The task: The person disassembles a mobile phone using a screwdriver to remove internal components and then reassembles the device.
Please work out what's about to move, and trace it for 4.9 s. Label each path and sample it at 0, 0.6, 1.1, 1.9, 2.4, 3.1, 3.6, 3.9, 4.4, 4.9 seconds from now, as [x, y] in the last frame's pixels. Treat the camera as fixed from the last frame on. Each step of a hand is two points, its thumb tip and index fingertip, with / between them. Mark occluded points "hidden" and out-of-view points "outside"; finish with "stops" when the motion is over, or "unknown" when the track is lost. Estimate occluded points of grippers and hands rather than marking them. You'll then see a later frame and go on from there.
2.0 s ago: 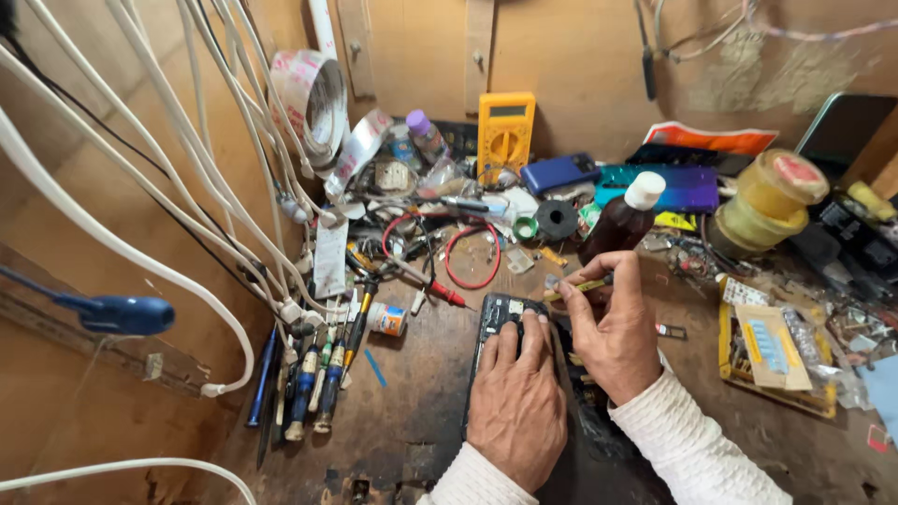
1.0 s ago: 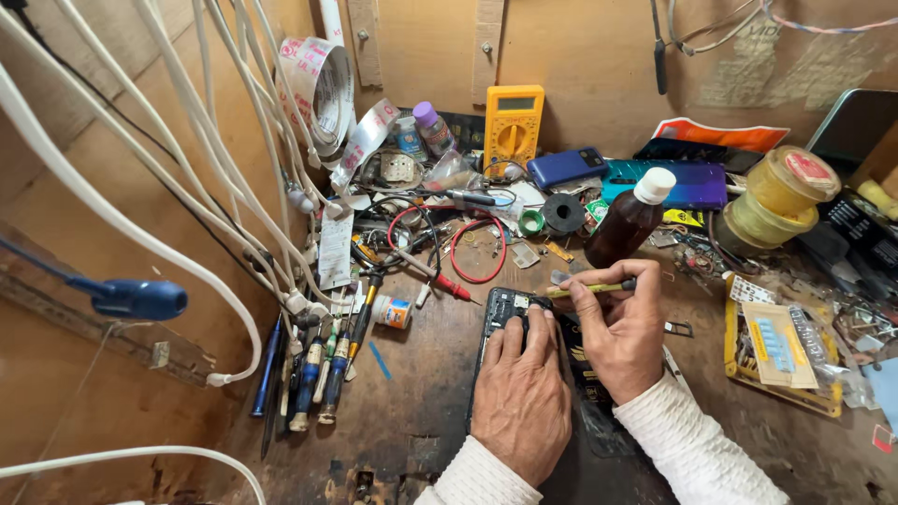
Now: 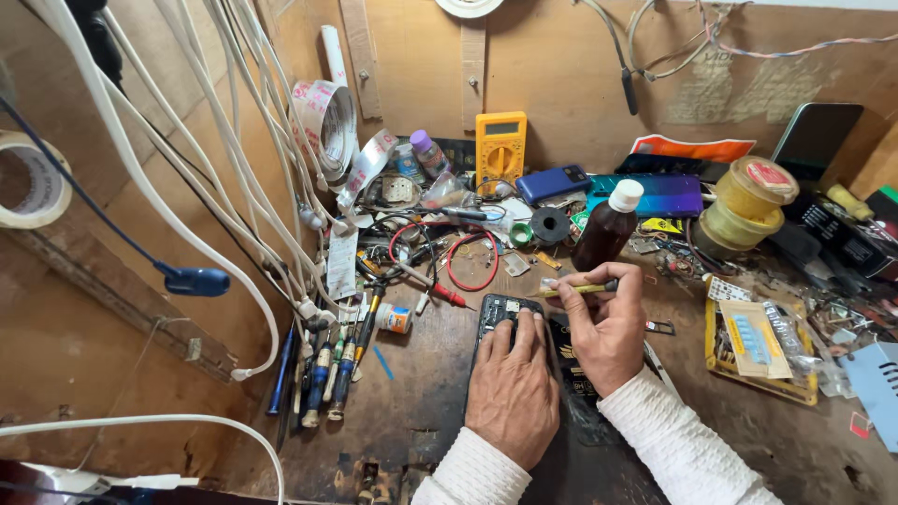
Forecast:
yellow precision screwdriver with black cap: [578, 290] [570, 281] [544, 285] [545, 280] [562, 285] [556, 283] [553, 285] [554, 284] [547, 286] [545, 285]
left hand: [550, 370]/[532, 315] [542, 370]/[517, 318] [533, 369]/[502, 322] [529, 370]/[505, 323] [532, 364]/[509, 318] [529, 361]/[510, 310] stops
right hand: [564, 287]/[589, 278] [557, 279]/[580, 265] [529, 283]/[548, 270] [535, 276]/[554, 268] [547, 282]/[570, 272] [543, 281]/[564, 270] [540, 280]/[564, 277] [541, 282]/[566, 275] [534, 283]/[559, 278] [535, 287]/[559, 283]

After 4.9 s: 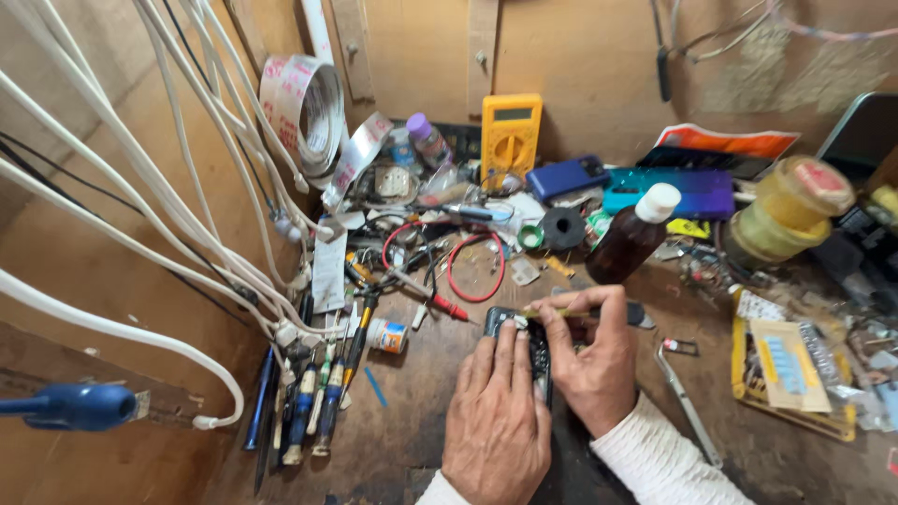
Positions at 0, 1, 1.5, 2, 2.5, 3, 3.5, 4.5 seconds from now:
yellow precision screwdriver with black cap: [558, 313] [558, 311] [629, 312] [623, 348] [647, 321] [687, 345] [736, 317] [702, 310]
left hand: [537, 397]/[515, 334] [540, 395]/[517, 332] [543, 410]/[519, 347] [564, 461]/[499, 374] [524, 397]/[501, 349] [563, 403]/[539, 350] stops
right hand: [546, 314]/[574, 312] [546, 310]/[574, 310] [612, 303]/[649, 293] [606, 340]/[638, 325] [628, 310]/[669, 292] [672, 335]/[695, 315] [734, 306]/[748, 291] [679, 324]/[694, 328]

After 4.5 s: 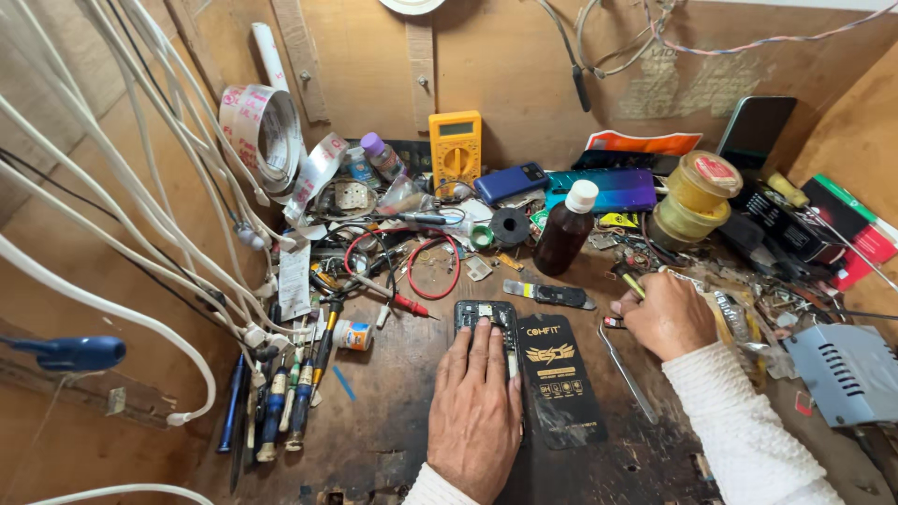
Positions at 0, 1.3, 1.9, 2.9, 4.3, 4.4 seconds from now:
yellow precision screwdriver with black cap: [636, 288] [545, 315] [554, 297] [493, 285] stops
left hand: [516, 379]/[492, 329] [502, 385]/[483, 329] [503, 395]/[489, 347] [497, 392]/[483, 346] stops
right hand: [617, 302]/[632, 305] [532, 320]/[540, 316] [538, 303]/[546, 308] [479, 297]/[486, 295] [477, 305]/[487, 295] [475, 305]/[485, 296]

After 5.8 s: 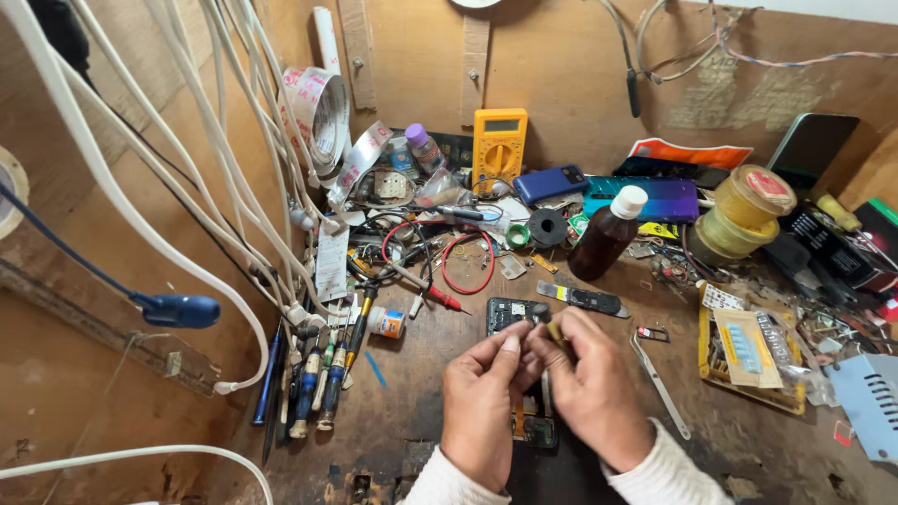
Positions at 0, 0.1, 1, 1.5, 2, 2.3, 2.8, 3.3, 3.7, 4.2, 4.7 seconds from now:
yellow precision screwdriver with black cap: [554, 334] [558, 339] [587, 342] [609, 318] [603, 326] [602, 309] [603, 313] [558, 318] [555, 320] [550, 322] [574, 307]
left hand: [515, 340]/[530, 328] [519, 343]/[536, 335] [537, 350]/[550, 343] [481, 313]/[489, 320] [481, 315]/[465, 306] [484, 314]/[465, 303] [482, 313]/[470, 307] [476, 311]/[471, 315] [478, 313]/[475, 317] [481, 314]/[472, 321] [469, 311]/[479, 319]
right hand: [538, 337]/[551, 345] [541, 339]/[551, 343] [554, 341]/[556, 341] [588, 309]/[582, 324] [596, 306]/[568, 311] [582, 309]/[568, 306] [584, 314]/[600, 299] [552, 319]/[580, 285] [546, 323]/[573, 289] [536, 325]/[568, 297] [568, 301]/[597, 280]

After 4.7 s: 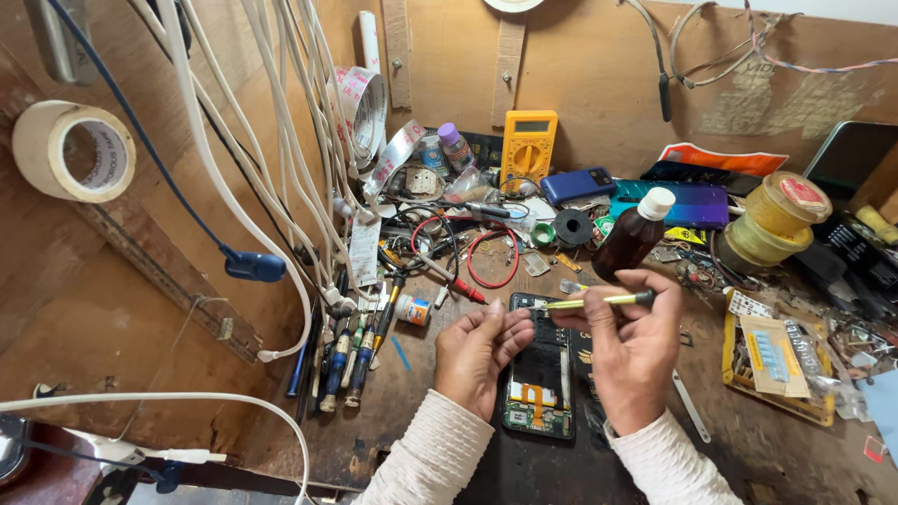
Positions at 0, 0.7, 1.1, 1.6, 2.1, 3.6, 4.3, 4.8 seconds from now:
yellow precision screwdriver with black cap: [596, 302] [584, 281] [571, 277] [558, 266] [554, 260] stops
left hand: [494, 304]/[503, 312] [547, 355]/[530, 311] [545, 351]/[528, 311] [542, 350]/[527, 311] [539, 355]/[527, 309] [535, 368]/[523, 306] stops
right hand: [591, 295]/[621, 277] [576, 275]/[594, 257] [565, 273]/[578, 253] [540, 264]/[564, 248] [539, 264]/[555, 241] [537, 266]/[553, 241] [538, 269]/[550, 242] [540, 264]/[557, 236]

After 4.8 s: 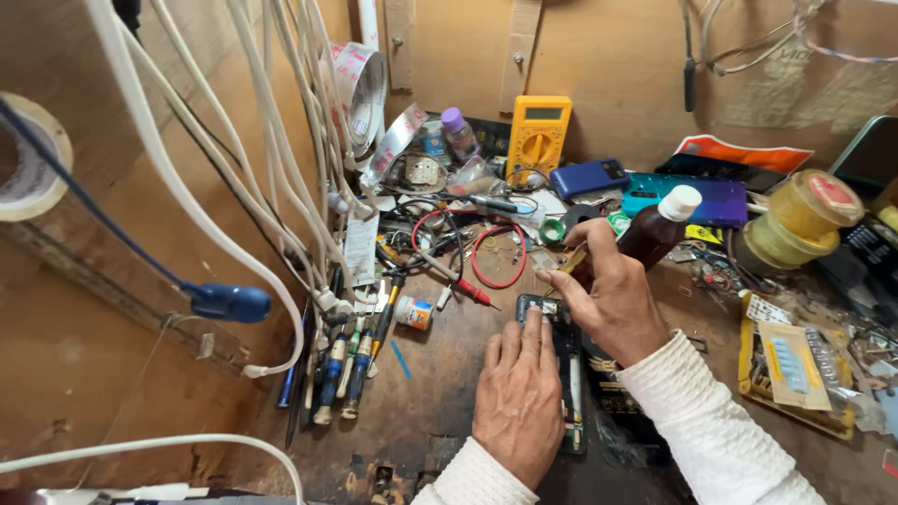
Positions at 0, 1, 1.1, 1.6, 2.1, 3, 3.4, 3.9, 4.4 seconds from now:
yellow precision screwdriver with black cap: [571, 264] [593, 272] [605, 277] [599, 292] [659, 282] [627, 301] [636, 303] [625, 303] [615, 300]
right hand: [552, 270]/[573, 241] [573, 272]/[597, 250] [582, 275]/[609, 253] [586, 283]/[610, 270] [641, 279]/[674, 272] [615, 296]/[640, 292] [617, 294]/[647, 290] [612, 295]/[641, 290] [605, 292]/[633, 293]

